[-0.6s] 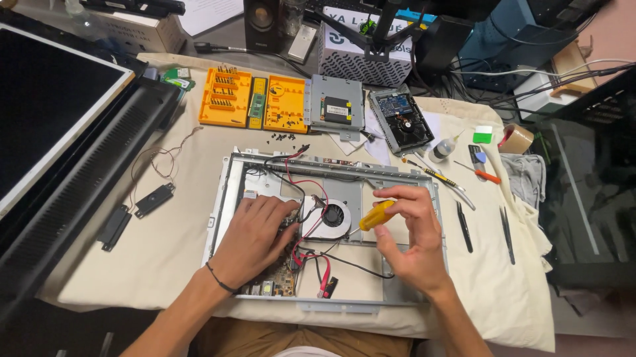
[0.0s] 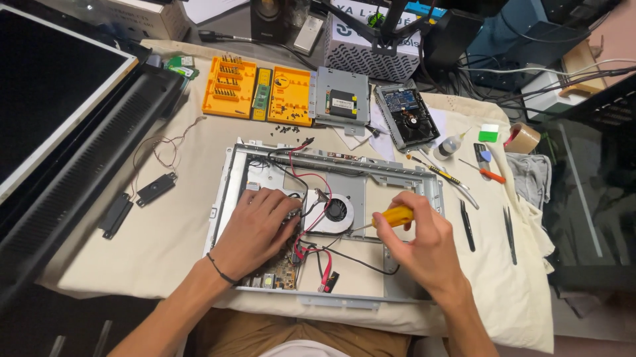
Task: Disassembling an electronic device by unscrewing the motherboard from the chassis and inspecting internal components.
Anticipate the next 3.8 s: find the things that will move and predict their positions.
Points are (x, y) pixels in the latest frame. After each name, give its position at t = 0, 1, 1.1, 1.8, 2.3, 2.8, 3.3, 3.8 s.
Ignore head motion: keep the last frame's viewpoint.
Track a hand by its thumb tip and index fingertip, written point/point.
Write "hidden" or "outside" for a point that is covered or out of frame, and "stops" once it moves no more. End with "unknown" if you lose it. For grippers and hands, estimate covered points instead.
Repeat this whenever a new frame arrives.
yellow-handled screwdriver: (389, 218) (339, 159) (340, 160) (387, 183) (382, 180) (380, 171) (372, 170) (371, 176)
left hand: (295, 218)/(301, 206) (302, 226)/(301, 221) stops
right hand: (379, 217)/(394, 202) (344, 177)/(339, 165) (344, 180)/(338, 166) (392, 182)/(413, 155) (381, 178)/(398, 153) (367, 162)/(400, 157) (363, 169)/(378, 159) (369, 179)/(374, 171)

